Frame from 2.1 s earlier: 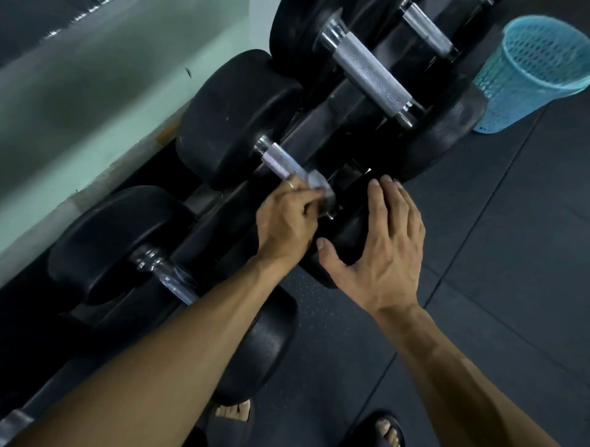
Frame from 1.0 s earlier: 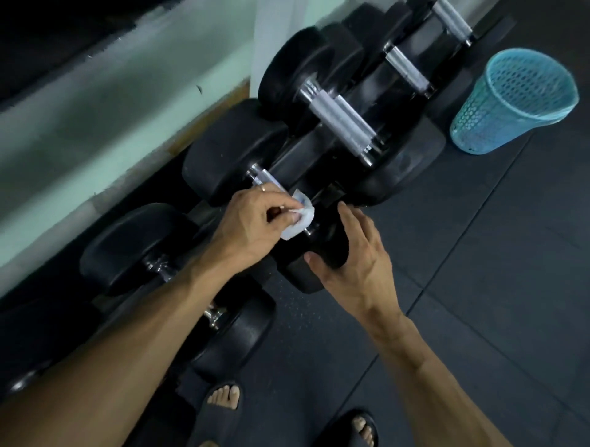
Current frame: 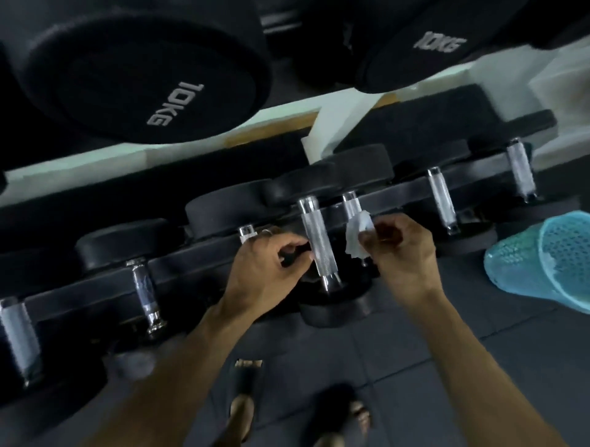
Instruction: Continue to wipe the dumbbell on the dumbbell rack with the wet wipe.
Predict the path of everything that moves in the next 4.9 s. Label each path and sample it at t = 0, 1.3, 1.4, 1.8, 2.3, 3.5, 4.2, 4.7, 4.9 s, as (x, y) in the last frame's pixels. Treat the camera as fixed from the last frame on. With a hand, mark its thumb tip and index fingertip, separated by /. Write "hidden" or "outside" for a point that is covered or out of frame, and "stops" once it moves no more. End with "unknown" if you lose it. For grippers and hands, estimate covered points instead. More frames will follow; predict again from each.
white wet wipe: (359, 234) (262, 240) (253, 241) (247, 240) (252, 239) (255, 280) (257, 238) (260, 243) (261, 242)
left hand: (313, 254)/(308, 241) (280, 300)/(250, 313) stops
right hand: (363, 232)/(367, 225) (266, 240)/(257, 235) (258, 241)/(248, 236) (252, 234)/(246, 233) (254, 240)/(246, 236) (263, 278)/(261, 278) (256, 245)/(265, 242) (261, 249)/(262, 250) (262, 247)/(257, 236)

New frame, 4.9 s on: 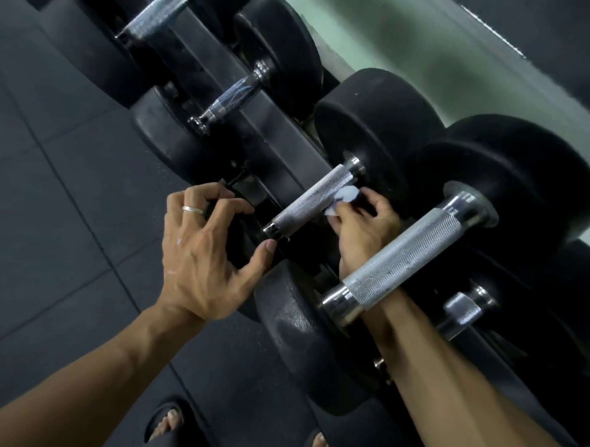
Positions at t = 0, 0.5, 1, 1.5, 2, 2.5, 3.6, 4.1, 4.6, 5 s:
white wet wipe: (343, 197) (301, 232) (318, 220) (313, 218) (340, 177) (334, 184) (323, 181) (363, 249) (473, 331) (114, 83)
left hand: (272, 235)/(247, 211) (272, 236)/(248, 211) (272, 236)/(249, 211) (271, 235)/(248, 210) (270, 235)/(249, 212) (271, 235)/(248, 212) (268, 234)/(247, 210) (273, 237)/(245, 211) (225, 295)/(254, 221) (96, 118)/(148, 50)
right hand: (336, 202)/(349, 188) (297, 235)/(296, 225) (306, 227)/(317, 213) (306, 229)/(306, 206) (350, 199)/(347, 180) (360, 201)/(344, 191) (322, 207)/(320, 184) (366, 272)/(366, 254) (487, 389)/(485, 312) (119, 105)/(145, 41)

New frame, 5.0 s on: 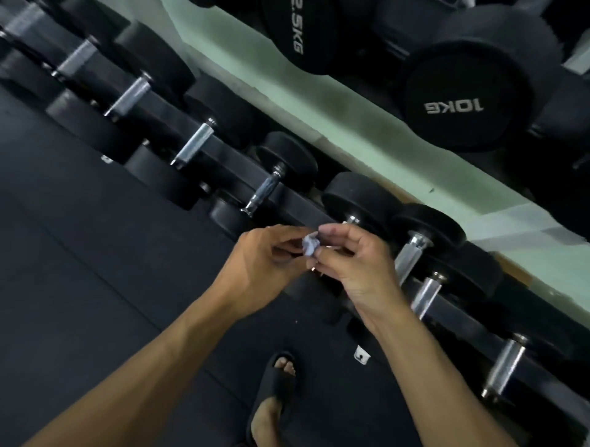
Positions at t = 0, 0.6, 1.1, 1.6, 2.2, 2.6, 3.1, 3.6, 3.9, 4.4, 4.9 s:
white wet wipe: (311, 244) (251, 195) (277, 198) (282, 178) (261, 199) (256, 202) (264, 192) (280, 180) (269, 192) (264, 200) (267, 198)
left hand: (315, 258)/(322, 233) (249, 195)/(253, 194) (245, 216)/(242, 197) (242, 216)/(242, 196) (250, 226)/(230, 185) (241, 220)/(229, 183) stops
right hand: (310, 249)/(315, 227) (249, 200)/(250, 184) (277, 199)/(280, 194) (279, 182)/(281, 179) (260, 198)/(259, 197) (254, 202)/(253, 201) (263, 190)/(262, 185) (278, 185)/(279, 177) (267, 195)/(268, 185) (260, 208)/(258, 196) (263, 208)/(264, 196)

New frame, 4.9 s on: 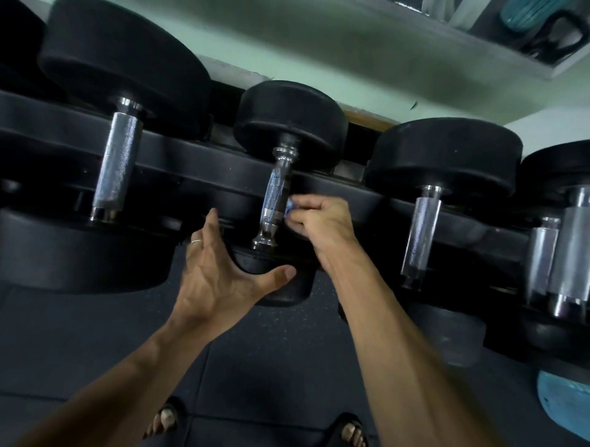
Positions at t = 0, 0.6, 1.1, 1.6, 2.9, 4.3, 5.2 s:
white wet wipe: (289, 206) (287, 216) (286, 223) (299, 176) (285, 179) (299, 232) (252, 199)
left hand: (298, 275)/(216, 204) (298, 276)/(216, 204) (299, 275)/(218, 204) (300, 275)/(217, 205) (302, 274)/(222, 203) (319, 256)/(295, 191) (257, 203)/(259, 191)
right hand: (290, 223)/(284, 204) (287, 223)/(278, 206) (288, 231)/(280, 219) (334, 166)/(289, 169) (313, 169)/(275, 177) (358, 192)/(286, 216) (270, 232)/(295, 238)

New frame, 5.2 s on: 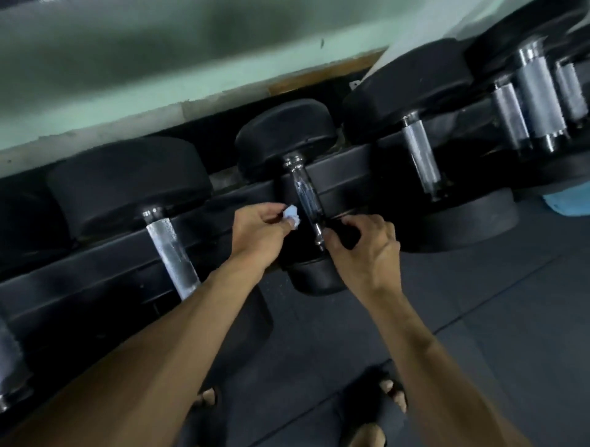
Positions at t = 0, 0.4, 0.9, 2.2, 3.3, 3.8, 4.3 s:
white wet wipe: (291, 217) (287, 179) hidden (298, 209) (303, 217) (303, 219) (287, 174)
left hand: (296, 216)/(293, 207) (292, 184)/(289, 173) (298, 201)/(301, 185) (301, 215)/(297, 204) (303, 226)/(300, 216) (306, 226)/(302, 214) (293, 185)/(285, 176)
right hand: (324, 230)/(340, 222) (316, 234)/(334, 230) (322, 234)/(337, 232) (324, 237)/(346, 230) stops

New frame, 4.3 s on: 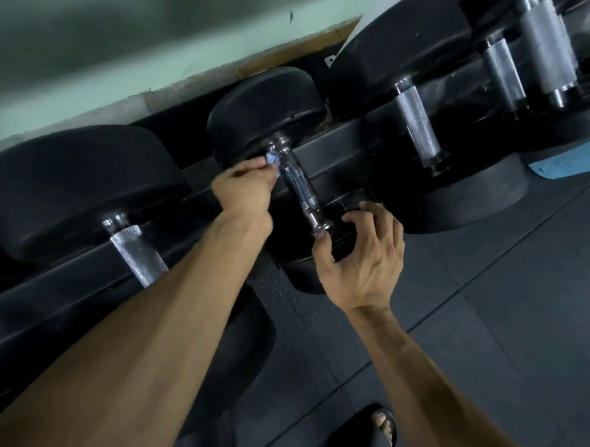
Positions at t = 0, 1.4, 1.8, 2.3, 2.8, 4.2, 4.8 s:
white wet wipe: (273, 159) (307, 208) (300, 203) (290, 162) (310, 182) (313, 222) (269, 294)
left hand: (281, 171)/(270, 162) (313, 217)/(308, 210) (302, 202)/(304, 191) (283, 167)/(294, 153) (303, 186)/(310, 189) (321, 204)/(325, 200) (262, 285)/(271, 280)
right hand: (322, 229)/(344, 221) (323, 229)/(343, 220) (321, 229)/(340, 220) (322, 230)/(341, 222) (322, 239)/(350, 212) (322, 240)/(366, 204) (258, 315)/(256, 247)

